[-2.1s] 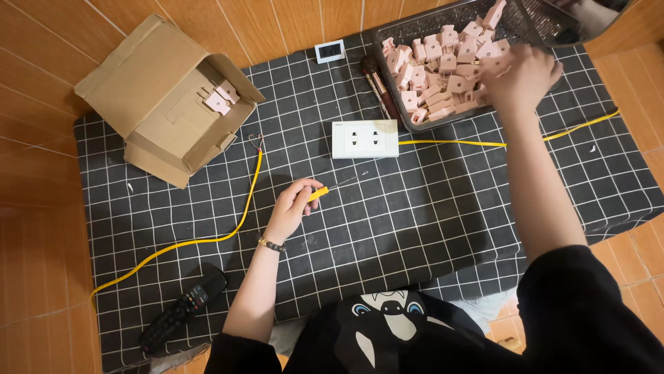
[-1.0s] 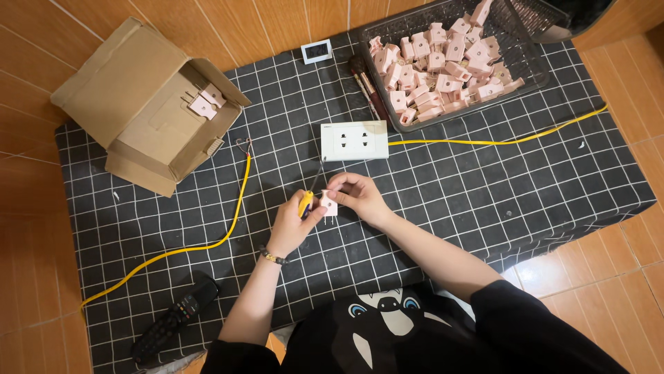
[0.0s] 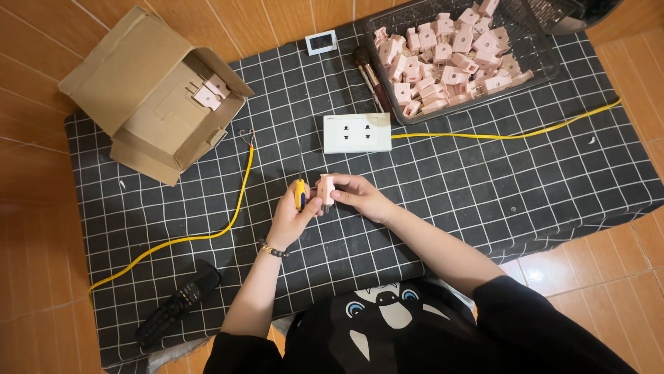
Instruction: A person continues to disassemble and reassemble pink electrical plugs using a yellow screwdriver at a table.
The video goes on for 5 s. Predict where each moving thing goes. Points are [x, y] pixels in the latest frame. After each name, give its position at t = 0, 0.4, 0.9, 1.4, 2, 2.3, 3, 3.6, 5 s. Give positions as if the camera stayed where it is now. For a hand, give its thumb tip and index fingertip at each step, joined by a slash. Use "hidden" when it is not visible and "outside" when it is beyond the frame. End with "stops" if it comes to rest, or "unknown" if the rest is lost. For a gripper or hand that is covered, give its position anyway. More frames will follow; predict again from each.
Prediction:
yellow screwdriver: [300, 187] [304, 187] [309, 190] [312, 191] [313, 191] [312, 190] [301, 191] stops
pink plug housing: [327, 190] [335, 170] [364, 145] [360, 151] [354, 155] [352, 157] [343, 167] stops
left hand: [318, 198]/[307, 198] [315, 196]/[309, 200] [312, 196]/[310, 183] [314, 198]/[310, 187] [314, 197]/[311, 190] [311, 195]/[311, 188] [288, 187]/[297, 184] [292, 191]/[297, 184] [296, 192]/[299, 180]
right hand: [329, 193]/[317, 184] [344, 168]/[327, 160] [375, 144]/[354, 136] [369, 151]/[349, 139] [364, 156]/[347, 143] [360, 158]/[347, 144] [341, 175]/[340, 154] stops

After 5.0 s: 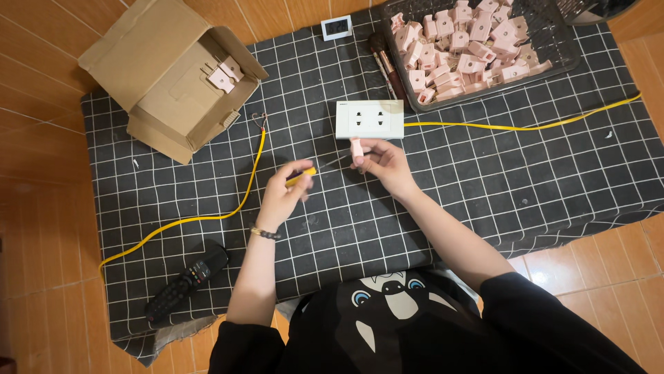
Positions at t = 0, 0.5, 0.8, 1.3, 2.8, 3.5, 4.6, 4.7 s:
yellow screwdriver: [313, 171] [313, 170] [315, 170] [312, 169] [295, 159] [302, 161] stops
pink plug housing: [357, 151] [358, 148] [359, 149] [355, 150] [366, 145] [345, 172] [361, 153] [360, 153]
left hand: [306, 176]/[309, 164] [306, 175]/[308, 161] [310, 177]/[308, 159] [304, 172]/[305, 160] [287, 162]/[287, 157] [342, 191]/[342, 170] [330, 190]/[331, 171] [329, 192]/[330, 174]
right hand: [354, 160]/[354, 140] [354, 160]/[355, 140] [356, 158]/[357, 139] [353, 161]/[353, 142] [359, 155]/[366, 137] [339, 182]/[335, 162] [364, 152]/[353, 140] [363, 154]/[353, 141]

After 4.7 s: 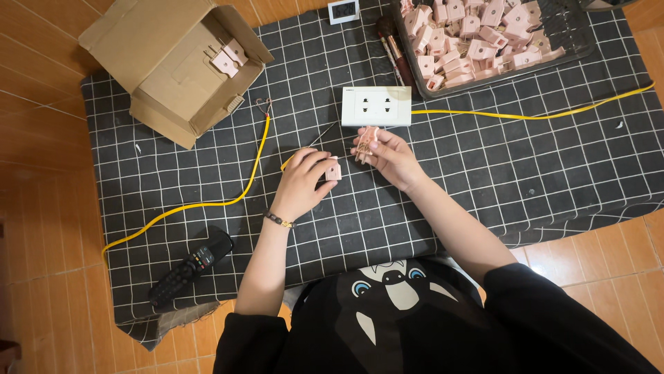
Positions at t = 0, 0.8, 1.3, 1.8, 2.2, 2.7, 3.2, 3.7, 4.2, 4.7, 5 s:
yellow screwdriver: [307, 148] [307, 148] [307, 148] [307, 148] [307, 148] [307, 148] [307, 148] [307, 150] [318, 150] [331, 162] [330, 162]
pink plug housing: [366, 141] [362, 151] [381, 132] stops
small metal plug pin: hidden [341, 167] [341, 166] [345, 170] [347, 172] [347, 171] [359, 151] [367, 144] [383, 138] [379, 142] [375, 146]
left hand: [334, 181]/[335, 163] [336, 168]/[337, 162] [337, 168]/[337, 163] [342, 172]/[344, 166] [343, 173]/[345, 167] [342, 172]/[344, 167] [347, 184]/[350, 180] [303, 161]/[302, 147] [313, 157]/[315, 144] [325, 168]/[330, 157] [323, 167]/[328, 157]
right hand: [369, 143]/[358, 129] [350, 171]/[353, 146] [384, 140]/[383, 119] [347, 174]/[342, 167] [346, 175]/[339, 171] [349, 171]/[343, 168] [362, 154]/[356, 146] [366, 148]/[359, 145] [388, 132]/[379, 130] [382, 135]/[376, 134] [378, 137]/[373, 138]

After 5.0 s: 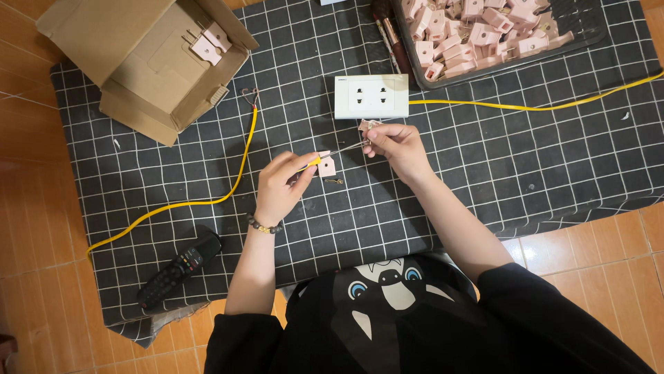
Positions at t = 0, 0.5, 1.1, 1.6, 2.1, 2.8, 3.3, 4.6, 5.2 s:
yellow screwdriver: [319, 161] [316, 163] [317, 159] [316, 158] [316, 160] [313, 156] [292, 142] stops
small metal plug pin: [367, 141] [362, 143] [364, 143] [363, 143] [363, 142] [365, 139] [377, 119] [355, 143] [354, 149]
left hand: [312, 165]/[317, 156] [305, 163]/[311, 158] [313, 165]/[313, 150] [306, 158]/[310, 152] [314, 164]/[316, 153] [307, 162]/[311, 149] [290, 150]/[291, 142] [344, 158]/[343, 152] [346, 159]/[345, 153]
right hand: [370, 132]/[365, 133] [362, 140]/[359, 139] [363, 138]/[360, 137] [361, 138]/[359, 137] [362, 137]/[360, 137] [364, 133]/[363, 134] [376, 120]/[373, 122] [360, 137]/[360, 137] [358, 141]/[357, 140]

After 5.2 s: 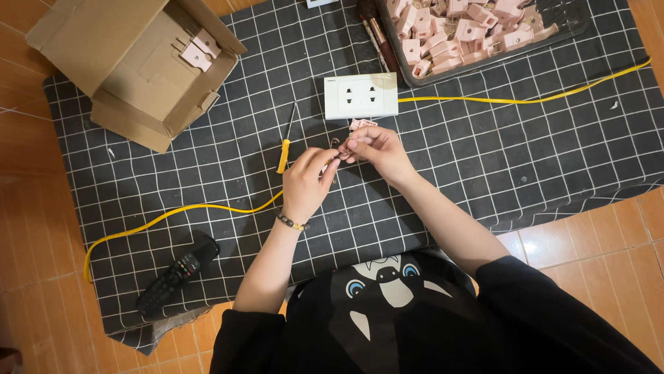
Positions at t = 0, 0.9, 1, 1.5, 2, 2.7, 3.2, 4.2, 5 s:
small metal plug pin: [345, 150] [345, 150] [344, 149] [343, 151] [341, 149] [338, 158] [337, 164] [340, 153] [344, 147]
left hand: [338, 160]/[336, 153] [336, 159]/[336, 156] [334, 159]/[335, 155] [334, 159]/[334, 158] [332, 158]/[331, 156] [331, 157]/[333, 155] [328, 159]/[330, 160] [337, 163]/[333, 163] [295, 152]/[282, 137]
right hand: [348, 142]/[348, 141] [350, 140]/[348, 140] [349, 140]/[347, 140] [348, 145]/[345, 141] [344, 150]/[343, 143] [338, 159]/[339, 153] [337, 166]/[337, 160] [341, 146]/[342, 145] [345, 143]/[346, 143]

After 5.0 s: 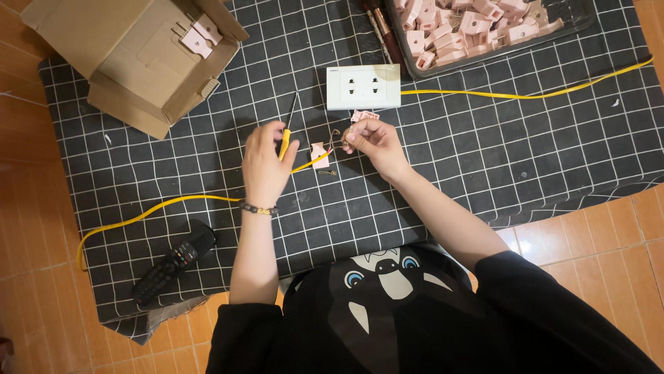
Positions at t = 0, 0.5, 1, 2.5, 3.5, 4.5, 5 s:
yellow screwdriver: [287, 131] [283, 121] [302, 147] [304, 148] [306, 150] [277, 135] [276, 134]
left hand: [295, 142]/[283, 126] [260, 130]/[270, 123] [293, 142]/[290, 143] [290, 146]/[297, 139] [296, 149]/[307, 142] [273, 143]/[270, 130] [323, 150]/[322, 142]

